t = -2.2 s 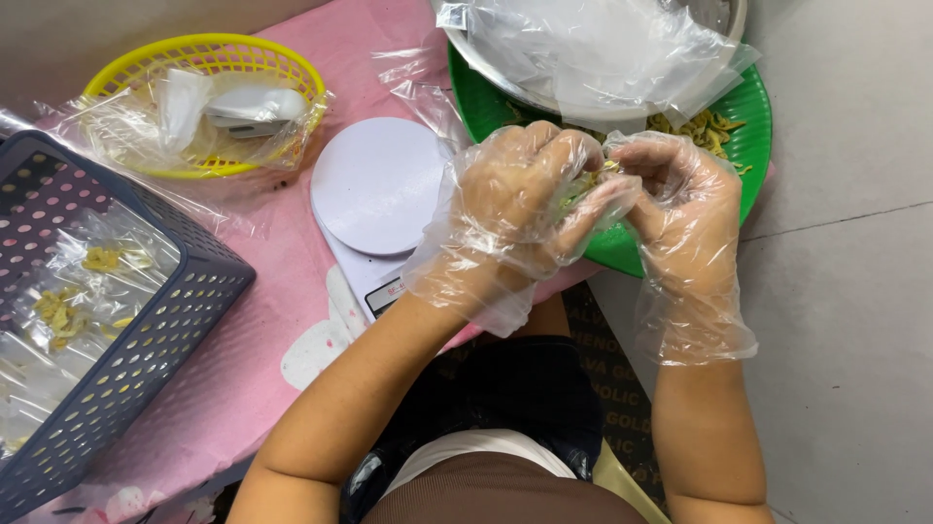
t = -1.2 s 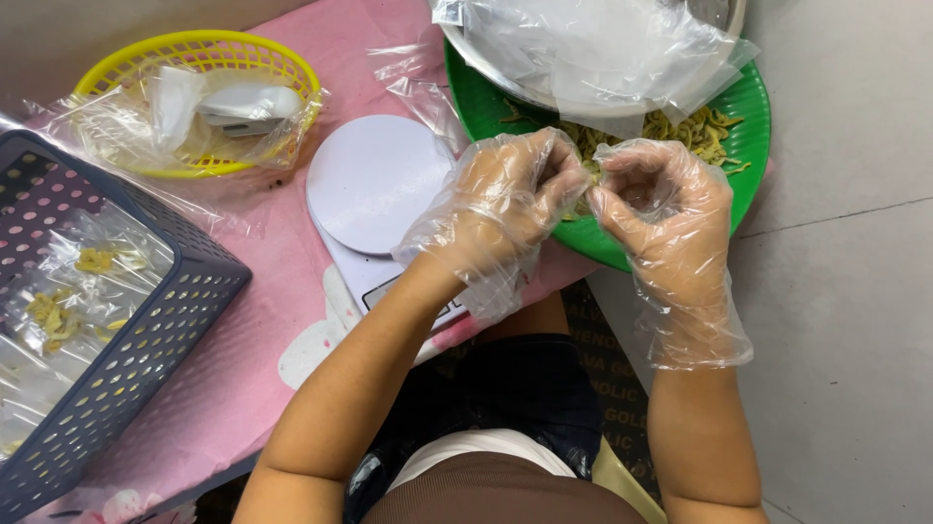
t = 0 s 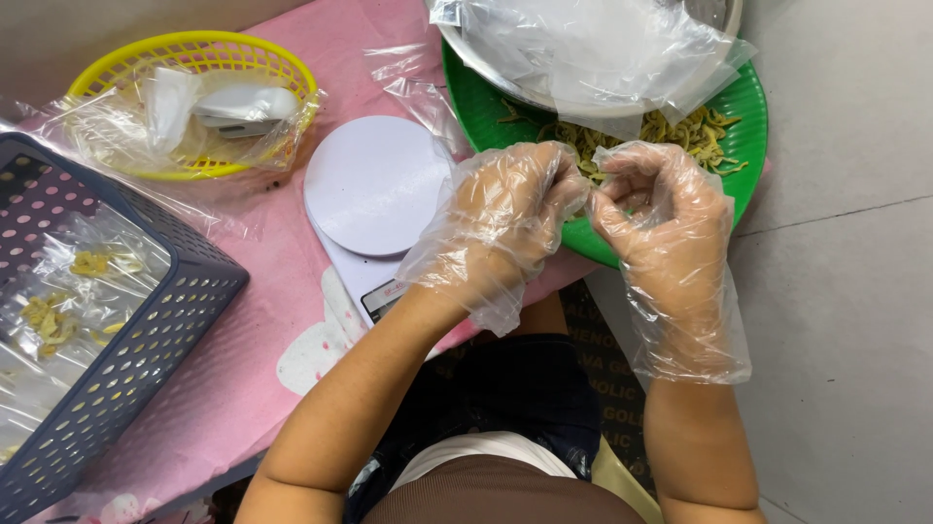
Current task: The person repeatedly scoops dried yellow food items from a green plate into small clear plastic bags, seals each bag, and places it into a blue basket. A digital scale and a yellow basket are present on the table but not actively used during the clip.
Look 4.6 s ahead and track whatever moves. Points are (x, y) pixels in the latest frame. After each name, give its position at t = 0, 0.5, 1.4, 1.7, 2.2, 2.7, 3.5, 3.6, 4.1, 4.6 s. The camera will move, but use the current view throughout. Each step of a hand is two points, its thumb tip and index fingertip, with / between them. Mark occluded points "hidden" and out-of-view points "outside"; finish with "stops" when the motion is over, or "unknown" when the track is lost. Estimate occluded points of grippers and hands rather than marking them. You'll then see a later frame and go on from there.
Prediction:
clear plastic bag with dried yellow strips: (589, 178) (596, 184) (597, 175) (588, 178) (587, 178) (591, 168) (600, 184) (608, 183) (590, 187) (577, 185)
left hand: (577, 184)/(559, 198) (577, 180)/(565, 199) (592, 177)/(584, 187) (573, 160)/(566, 170) (573, 158)/(566, 171) (566, 169)/(564, 134) (560, 213)/(556, 190) (555, 213)/(544, 207) (509, 200)/(487, 194) (461, 151)/(455, 187)
right hand: (606, 195)/(606, 165) (604, 185)/(611, 177) (588, 172)/(599, 164) (593, 191)/(604, 173) (567, 202)/(571, 182) (595, 177)/(606, 175) (625, 197)/(644, 181) (643, 190)/(657, 181) (689, 159)/(681, 153) (675, 158)/(663, 160)

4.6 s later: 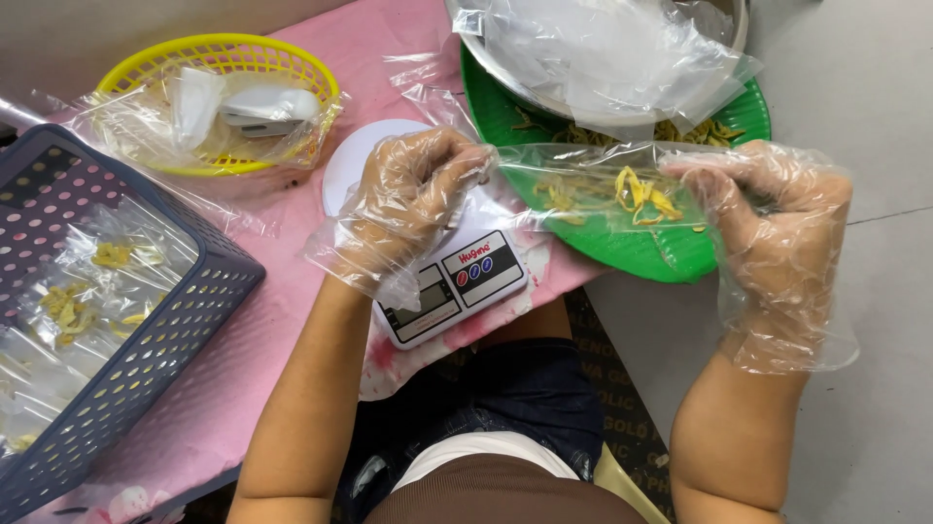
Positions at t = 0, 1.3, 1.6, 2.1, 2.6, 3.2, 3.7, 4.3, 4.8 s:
clear plastic bag with dried yellow strips: (595, 186) (617, 209) (615, 185) (616, 177) (601, 189) (596, 183) (594, 156) (614, 156) (642, 137)
left hand: (485, 151)/(476, 187) (575, 181)/(578, 190) (625, 257)/(596, 150) (579, 190)/(596, 186) (529, 187)/(525, 203) (495, 177)/(490, 195) (489, 154)/(461, 118) (570, 197)/(574, 166) (539, 189)/(549, 217)
right hand: (690, 162)/(676, 164) (708, 169)/(676, 203) (695, 98)/(674, 157) (662, 193)/(642, 163) (663, 131)/(661, 145) (696, 144)/(695, 123) (634, 149)/(651, 89) (638, 187)/(644, 106) (825, 53)/(798, 24)

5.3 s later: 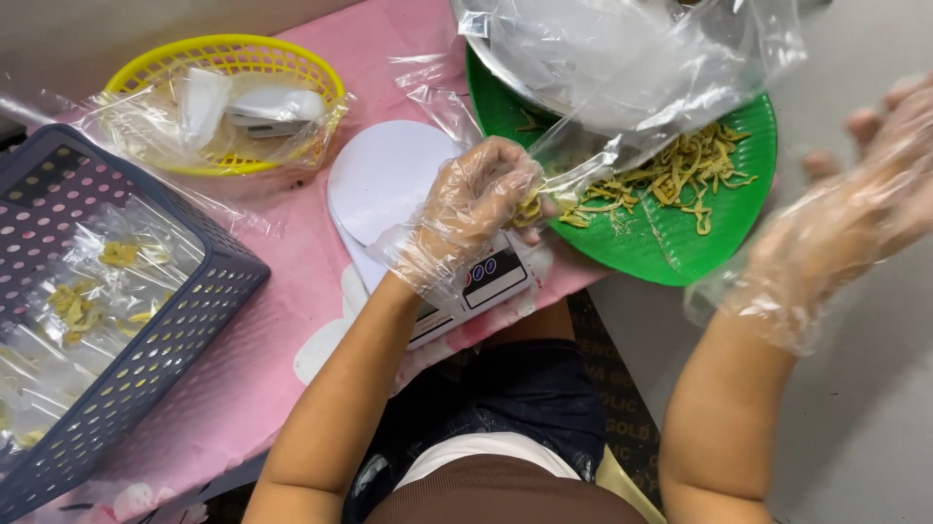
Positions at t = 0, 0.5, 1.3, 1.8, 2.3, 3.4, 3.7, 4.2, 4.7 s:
clear plastic bag with dried yellow strips: (641, 124) (609, 185) (562, 239) (564, 225) (553, 203) (532, 198) (537, 197) (509, 184) (491, 193)
left hand: (533, 173)/(530, 180) (546, 226)/(542, 222) (503, 290)/(499, 301) (534, 286)/(518, 274) (525, 234)/(544, 236) (493, 123)/(506, 137) (501, 126)/(506, 125) (454, 52)/(470, 79) (441, 9)/(458, 44)
right hand: (906, 117)/(908, 100) (624, 136)/(615, 131) (609, 131)/(587, 121) (615, 103)/(568, 97) (567, 138)/(568, 136) (604, 137)/(586, 126) (656, 113)/(618, 98) (495, 258)/(472, 250) (475, 287)/(436, 285)

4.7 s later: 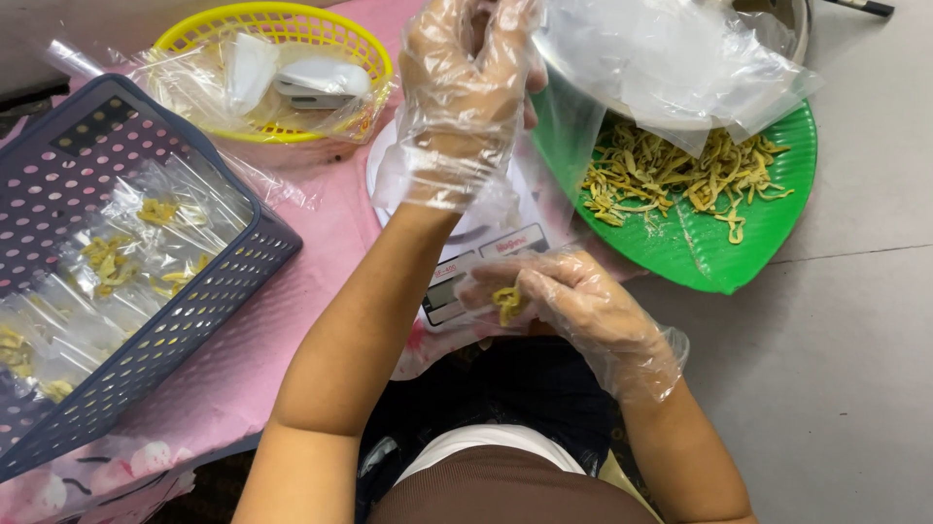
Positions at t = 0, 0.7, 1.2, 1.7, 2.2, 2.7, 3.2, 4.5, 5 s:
clear plastic bag with dried yellow strips: (542, 182) (578, 188) (564, 196) (566, 166) (572, 158) (545, 153) (539, 158) (530, 167) (534, 214)
left hand: outside/(527, 28) (544, 106)/(523, 55) (555, 169)/(558, 169) (530, 134)/(527, 118) (520, 134)/(513, 113) (515, 134)/(505, 116) (501, 140)/(514, 123) (516, 148)/(519, 111) (543, 175)/(539, 162)
right hand: (516, 275)/(470, 271) (588, 229)/(544, 227) (569, 261)/(539, 214) (590, 231)/(587, 230) (616, 213)/(606, 218) (550, 226)/(554, 179) (548, 209)/(546, 192) (539, 226)/(505, 221) (575, 228)/(522, 201)

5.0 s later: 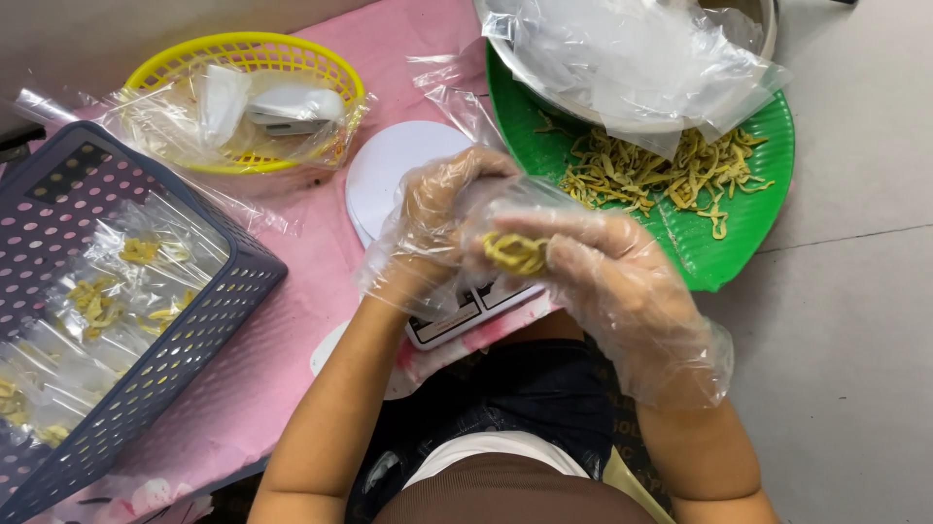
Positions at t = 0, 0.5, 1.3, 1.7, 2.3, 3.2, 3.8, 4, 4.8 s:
clear plastic bag with dried yellow strips: (510, 233) (517, 221) (532, 238) (533, 228) (543, 230) (533, 229) (535, 229) (535, 232) (532, 224)
left hand: (519, 190)/(514, 178) (483, 247)/(494, 258) (507, 256)/(517, 201) (529, 192)/(534, 190) (525, 185)/(532, 196) (504, 156)/(502, 189) (543, 191)/(533, 196) (521, 175)/(519, 184) (534, 210)/(525, 196)
right hand: (546, 250)/(495, 223) (607, 175)/(545, 144) (586, 193)/(549, 153) (563, 196)/(566, 167) (583, 188)/(601, 135) (609, 189)/(575, 182) (539, 205)/(544, 193) (526, 217)/(535, 201) (546, 206)/(543, 192)

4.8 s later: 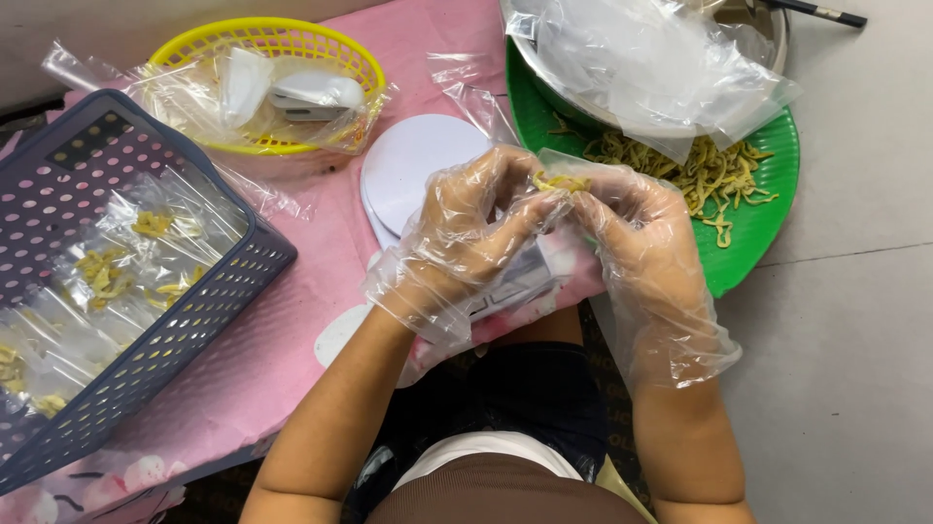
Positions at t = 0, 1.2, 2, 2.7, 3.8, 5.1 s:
clear plastic bag with dried yellow strips: (551, 211) (545, 205) (527, 170) (535, 157) (528, 168) (523, 206)
left hand: (556, 195)/(546, 182) (524, 181)/(561, 165) (511, 193)/(537, 140) (520, 227)/(549, 156) (523, 220)/(510, 149) (498, 213)/(479, 164)
right hand: (565, 195)/(562, 182) (556, 203)/(548, 204) (565, 205)/(556, 192) (564, 207)/(567, 203) (568, 222)/(590, 181) (592, 204)/(565, 220)

